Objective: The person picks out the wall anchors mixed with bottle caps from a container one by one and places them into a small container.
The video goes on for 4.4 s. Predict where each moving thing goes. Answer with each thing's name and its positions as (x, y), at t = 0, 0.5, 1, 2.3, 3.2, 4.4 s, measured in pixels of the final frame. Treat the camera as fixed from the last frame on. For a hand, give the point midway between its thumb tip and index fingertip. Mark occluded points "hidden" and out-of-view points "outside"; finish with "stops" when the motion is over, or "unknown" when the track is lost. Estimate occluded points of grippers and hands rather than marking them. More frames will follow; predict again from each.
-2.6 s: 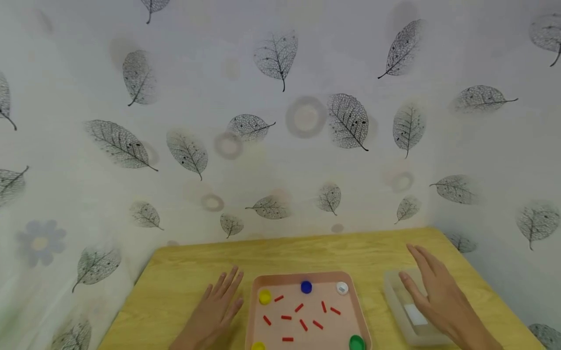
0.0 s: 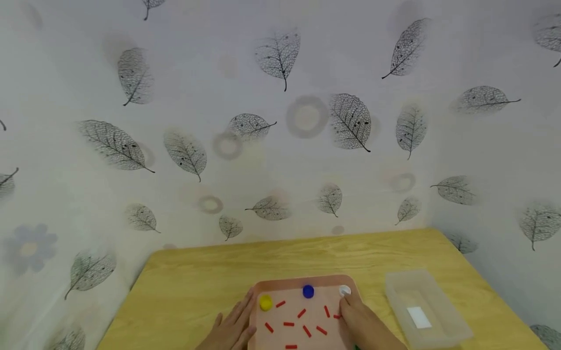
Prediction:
red wall anchor: (337, 317) (336, 316) (341, 309) (393, 280) (412, 278) hidden
right hand: (333, 330) (333, 333) (343, 311) (397, 287) (417, 284) (409, 283)

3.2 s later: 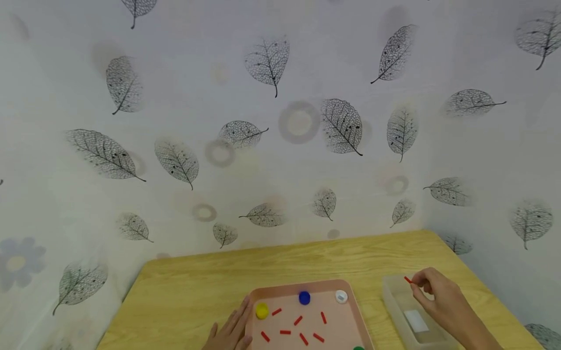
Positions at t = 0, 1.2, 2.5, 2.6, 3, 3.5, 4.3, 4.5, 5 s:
right hand: (413, 286) (404, 286) (341, 294) (339, 296) (332, 302) (327, 309) (323, 321) stops

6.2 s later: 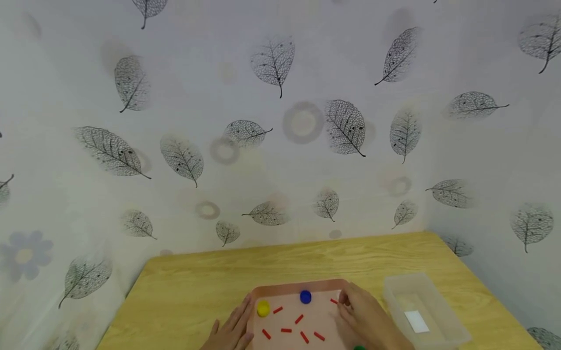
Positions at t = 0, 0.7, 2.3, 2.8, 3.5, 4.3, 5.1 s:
red wall anchor: (334, 301) (354, 288) (401, 279) (396, 296) stops
left hand: (256, 316) (256, 326) (256, 322) (254, 344) unknown
right hand: (339, 305) (360, 294) (406, 285) (406, 286) (392, 285) (362, 293) (334, 307)

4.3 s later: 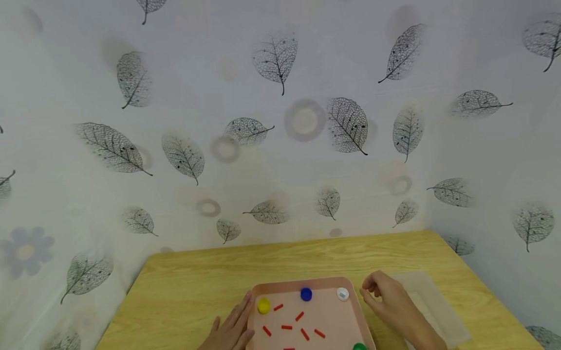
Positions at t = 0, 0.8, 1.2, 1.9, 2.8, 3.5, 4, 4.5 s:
red wall anchor: (320, 333) (320, 333) (320, 333) (320, 333) (318, 335) (325, 323) (334, 310) (348, 298)
right hand: (363, 292) (335, 305) (328, 317) (321, 332) (320, 340) (329, 328) (340, 315) (353, 303)

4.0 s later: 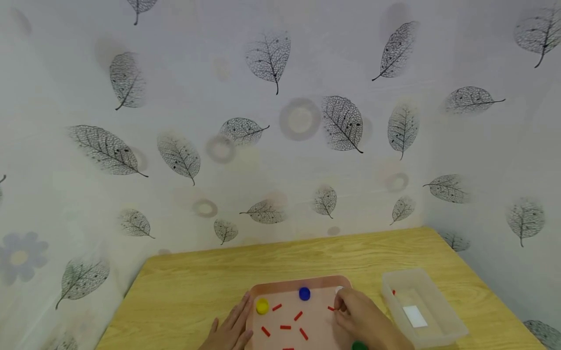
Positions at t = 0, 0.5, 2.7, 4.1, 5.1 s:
red wall anchor: (331, 308) (345, 296) (403, 301) stops
left hand: (254, 324) (254, 313) (254, 346) (253, 313) (255, 321)
right hand: (337, 313) (350, 301) (403, 285) (348, 296) (317, 323)

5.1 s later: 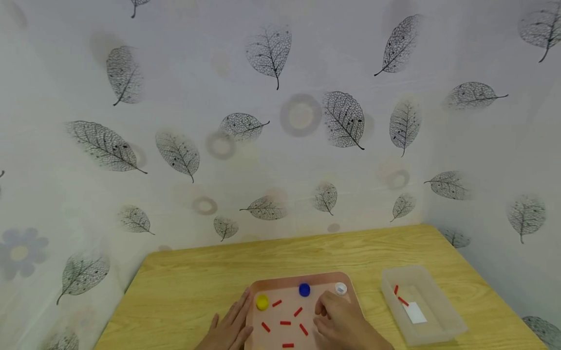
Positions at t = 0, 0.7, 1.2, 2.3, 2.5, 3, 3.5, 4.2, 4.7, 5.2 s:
red wall anchor: (303, 330) (303, 330) (303, 330) (321, 309) (328, 301) (345, 290) (362, 280) (386, 274) (399, 272) (398, 283)
left hand: (255, 317) (255, 335) (254, 312) stops
right hand: (317, 321) (304, 336) (304, 338) (325, 313) (333, 305) (349, 294) (368, 286) (390, 279) (403, 278) (407, 278)

